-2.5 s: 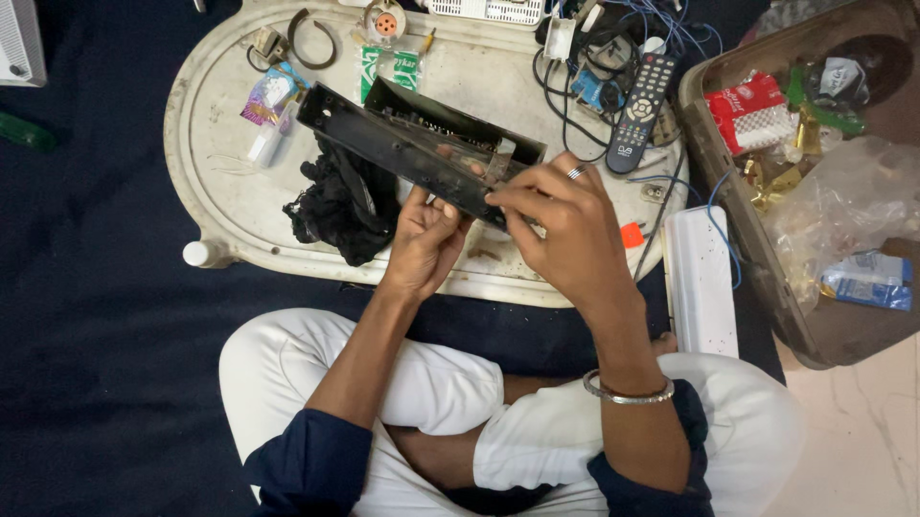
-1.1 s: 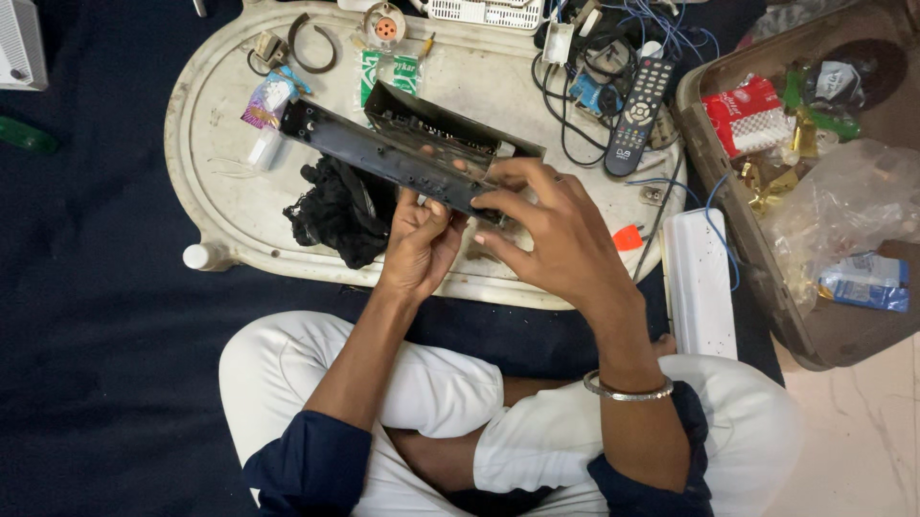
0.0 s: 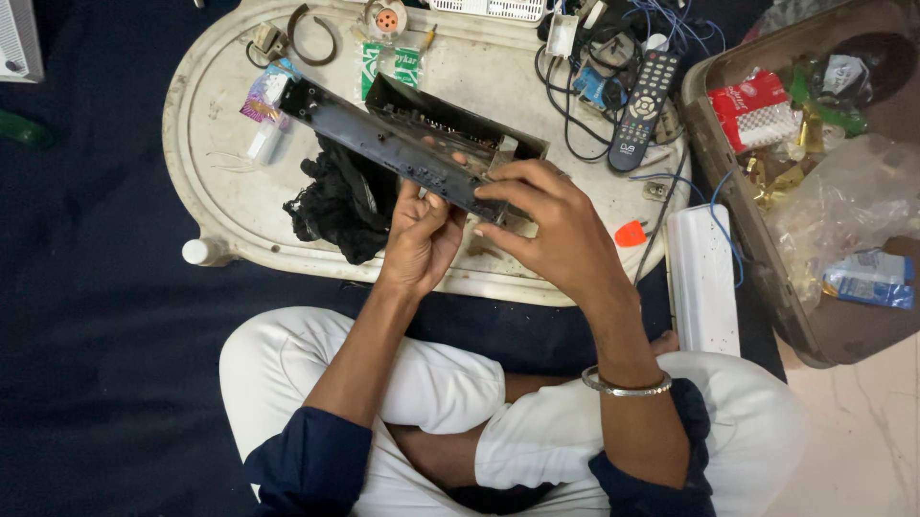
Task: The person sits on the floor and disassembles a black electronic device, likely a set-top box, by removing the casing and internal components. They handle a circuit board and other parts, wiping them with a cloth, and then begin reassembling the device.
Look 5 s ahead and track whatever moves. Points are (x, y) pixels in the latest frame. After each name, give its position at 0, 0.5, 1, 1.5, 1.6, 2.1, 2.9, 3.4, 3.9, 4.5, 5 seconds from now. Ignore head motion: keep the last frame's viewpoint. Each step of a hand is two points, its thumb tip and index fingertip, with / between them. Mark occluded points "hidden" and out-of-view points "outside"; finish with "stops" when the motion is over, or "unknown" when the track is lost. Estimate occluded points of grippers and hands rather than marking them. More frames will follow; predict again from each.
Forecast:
long black plastic front panel: (391, 149) (393, 150) (394, 150) (394, 151) (393, 151) (392, 157) (402, 156) (405, 155) (408, 154) stops
left hand: (437, 194)/(430, 143) (435, 197)/(432, 145) (438, 196)/(435, 146) (443, 199)/(437, 149) (442, 200)/(436, 150) (445, 203)/(441, 150) (457, 206)/(450, 152) (459, 208)/(454, 153) (459, 208)/(455, 153) (462, 211)/(458, 156) (464, 211)/(462, 158)
right hand: (482, 235)/(482, 194) (480, 234)/(476, 201) (481, 238)/(485, 197) (484, 233)/(491, 203) (485, 233)/(492, 206) (487, 234)/(493, 202) (502, 221)/(502, 202) (501, 218)/(500, 201) (503, 220)/(503, 204) (503, 223)/(500, 204) (501, 228)/(500, 212)

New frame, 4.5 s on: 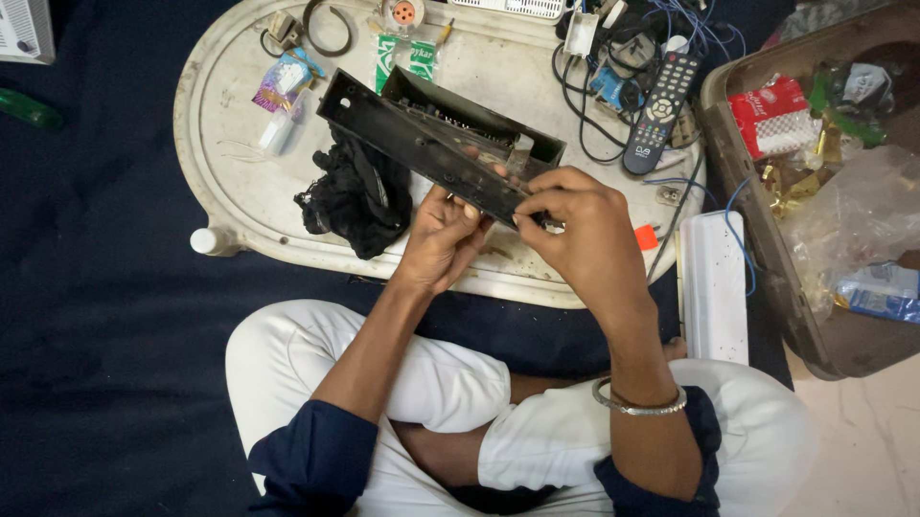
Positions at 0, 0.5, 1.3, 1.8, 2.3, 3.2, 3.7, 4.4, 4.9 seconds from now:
long black plastic front panel: (425, 149) (432, 148) (452, 148) (452, 150) (446, 149) (452, 141) (449, 140) (432, 132) (344, 121)
left hand: (478, 208)/(475, 152) (479, 208)/(478, 154) (495, 218)/(502, 169) (486, 214)/(494, 164) (480, 209)/(489, 161) (482, 207)/(489, 155) (485, 208)/(486, 154) (463, 201)/(468, 147) (397, 171)/(381, 119)
right hand: (520, 222)/(518, 203) (518, 227)/(518, 211) (524, 242)/(526, 230) (528, 232)/(517, 208) (513, 220)/(529, 191) (514, 223)/(529, 179) (521, 224)/(535, 181) (531, 194)/(537, 167) (540, 202)/(557, 166)

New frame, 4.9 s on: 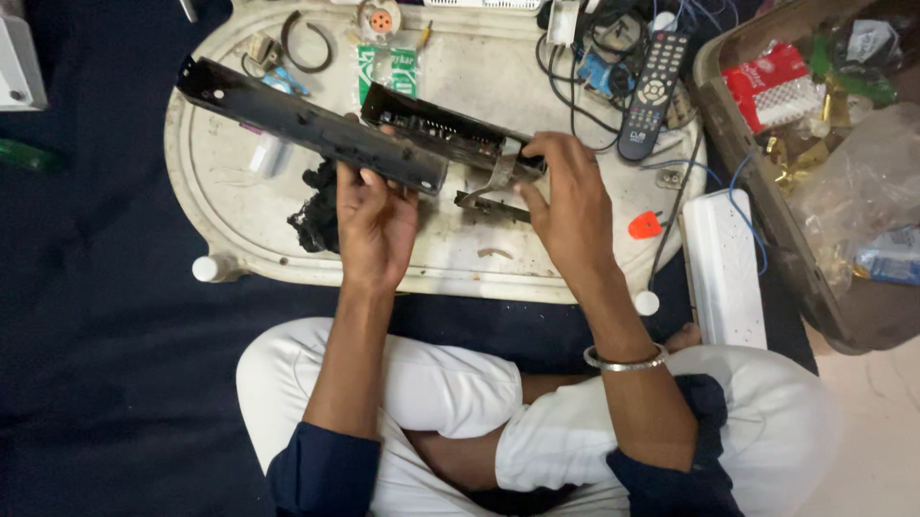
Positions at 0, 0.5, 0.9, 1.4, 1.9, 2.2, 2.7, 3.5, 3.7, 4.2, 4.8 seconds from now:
long black plastic front panel: (312, 125) (298, 130) (291, 135) (293, 130) (302, 118) (308, 119) (369, 124) (421, 132) (416, 132) (407, 129) (405, 128)
black set-top box body: (454, 135) (466, 137) (535, 74) (550, 81) (478, 128) (469, 141) (465, 146) (452, 136) stops
small narrow circuit board: (499, 208) (510, 205) (565, 169) (583, 174) (522, 195) (526, 207) (520, 216) hidden hidden hidden hidden
left hand: (368, 170)/(351, 121) (360, 170)/(337, 126) (359, 171)/(328, 128) (356, 169)/(330, 126) (374, 163)/(344, 114) (379, 165)/(349, 118) (415, 179)/(408, 133) (444, 190)/(447, 144) (443, 190)/(452, 148) (440, 186)/(447, 148) (438, 188)/(445, 145)
right hand: (517, 191)/(530, 153) (539, 172)/(546, 158) (609, 141)/(612, 115) (625, 135)/(636, 106) (553, 162)/(562, 146) (541, 168)/(545, 155) (527, 183)/(528, 158) (504, 176)/(494, 163) (491, 194)/(481, 184) (486, 206)/(473, 202) (490, 205)/(474, 200)

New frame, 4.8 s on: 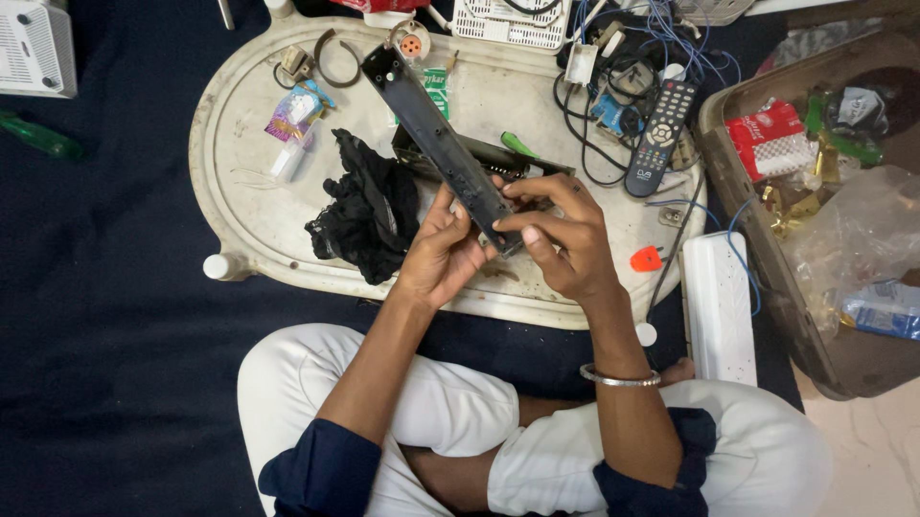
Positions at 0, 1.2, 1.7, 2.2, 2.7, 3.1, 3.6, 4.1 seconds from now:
long black plastic front panel: (441, 149) (438, 146) (426, 141) (451, 148) (444, 154) (454, 178) (472, 198) (475, 200)
small narrow circuit board: hidden (543, 237) (543, 237) (534, 241) (529, 230) (548, 188) (522, 209) (519, 219)
left hand: (465, 208)/(474, 168) (453, 209)/(466, 170) (433, 207)/(455, 170) (456, 220)/(480, 182) (443, 224)/(469, 188) (466, 230)/(471, 187) (487, 241)/(492, 199) (483, 229)/(494, 202)
right hand: (522, 230)/(503, 223) (566, 185)/(568, 167) (540, 271)/(554, 245) (546, 260)/(549, 242) (550, 233)/(550, 250) (580, 208)/(544, 215) (541, 228)/(525, 205) (522, 247)/(525, 209)

